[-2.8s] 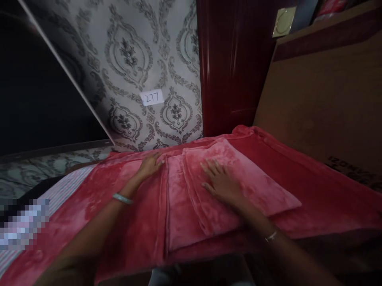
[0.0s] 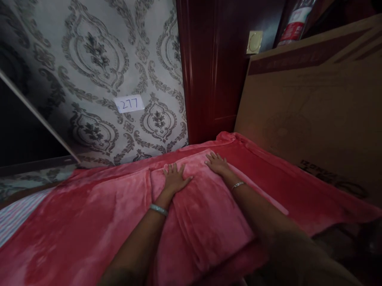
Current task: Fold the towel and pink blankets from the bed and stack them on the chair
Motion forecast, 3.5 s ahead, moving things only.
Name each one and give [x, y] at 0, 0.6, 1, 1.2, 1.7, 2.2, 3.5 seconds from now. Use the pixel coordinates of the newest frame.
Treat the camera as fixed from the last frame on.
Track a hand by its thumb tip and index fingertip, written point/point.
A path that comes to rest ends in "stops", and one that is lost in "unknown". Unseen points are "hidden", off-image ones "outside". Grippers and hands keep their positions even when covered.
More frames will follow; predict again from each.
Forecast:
pink fleece blanket: [185, 218] [185, 218] [185, 218] [185, 218] [181, 228] [186, 225] [185, 225]
left hand: [193, 177]/[183, 165] [219, 250]/[218, 212] [151, 242]/[159, 235] [128, 252]/[137, 243] [150, 187]/[155, 188] [145, 173]/[149, 175] [162, 191]/[160, 179]
right hand: [205, 161]/[206, 155] [246, 196]/[246, 182] [231, 218]/[223, 206] outside/[152, 268] outside/[138, 268] [161, 285]/[146, 274] outside/[135, 278]

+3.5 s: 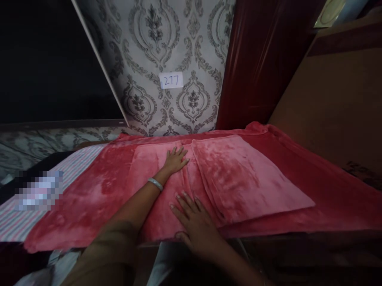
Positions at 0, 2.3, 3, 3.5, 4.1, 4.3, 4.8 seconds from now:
pink fleece blanket: [209, 184] [239, 172] [240, 178] [243, 178] [243, 176] [241, 174] [217, 121]
right hand: [176, 235]/[170, 206] [276, 174]/[272, 162] [318, 186]/[301, 179] [312, 192]/[304, 191] [298, 185]/[296, 177] [307, 178]/[297, 172] [272, 152]/[264, 134]

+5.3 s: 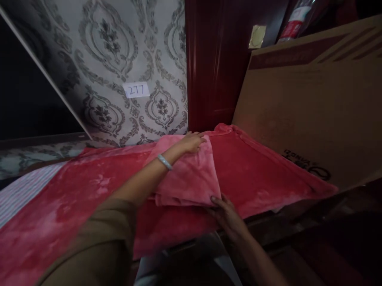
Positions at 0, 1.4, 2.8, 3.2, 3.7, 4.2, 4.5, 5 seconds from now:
pink fleece blanket: [186, 173] [181, 171] [180, 170] stops
left hand: [197, 147]/[206, 142] [158, 195]/[158, 193] [159, 206]/[151, 190] [157, 205]/[151, 194] [152, 207]/[150, 203] [159, 195]/[168, 189] [161, 200]/[168, 194] [166, 198]/[173, 189]
right hand: [210, 195]/[211, 191] [170, 208]/[164, 196] unknown

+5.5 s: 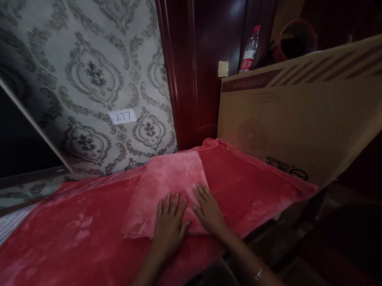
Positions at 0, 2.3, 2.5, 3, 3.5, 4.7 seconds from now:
pink fleece blanket: [170, 191] [150, 209] [158, 225] [162, 227] stops
right hand: [194, 206]/[193, 189] [216, 212]/[195, 199] [223, 248]/[202, 234] [172, 214]/[170, 192] [174, 202]/[174, 193] [186, 179]/[188, 175]

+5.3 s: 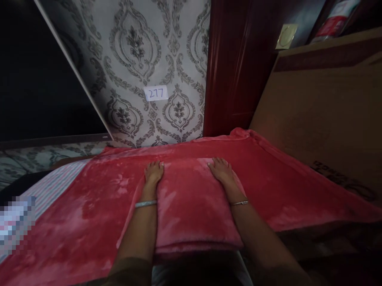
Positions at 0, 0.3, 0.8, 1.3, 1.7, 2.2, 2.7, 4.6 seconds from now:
left hand: [162, 163]/[160, 162] [163, 164]/[161, 162] [166, 159]/[165, 155] [190, 176]/[187, 174] [189, 179]/[189, 178] [172, 187]/[168, 191] [74, 254]/[75, 243] unknown
right hand: [210, 164]/[213, 161] [196, 148]/[198, 147] [199, 161]/[198, 162] [199, 161]/[197, 162] [199, 162]/[197, 163] [199, 162]/[197, 164] [199, 161]/[199, 158] [242, 197]/[234, 181]

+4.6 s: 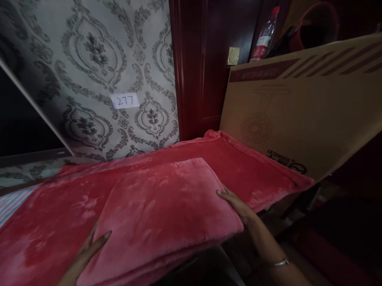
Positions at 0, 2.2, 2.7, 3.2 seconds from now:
pink fleece blanket: [164, 213] [194, 178] [235, 183] outside
right hand: [217, 192]/[210, 179] [217, 189]/[211, 169] [258, 167]/[249, 138] unknown

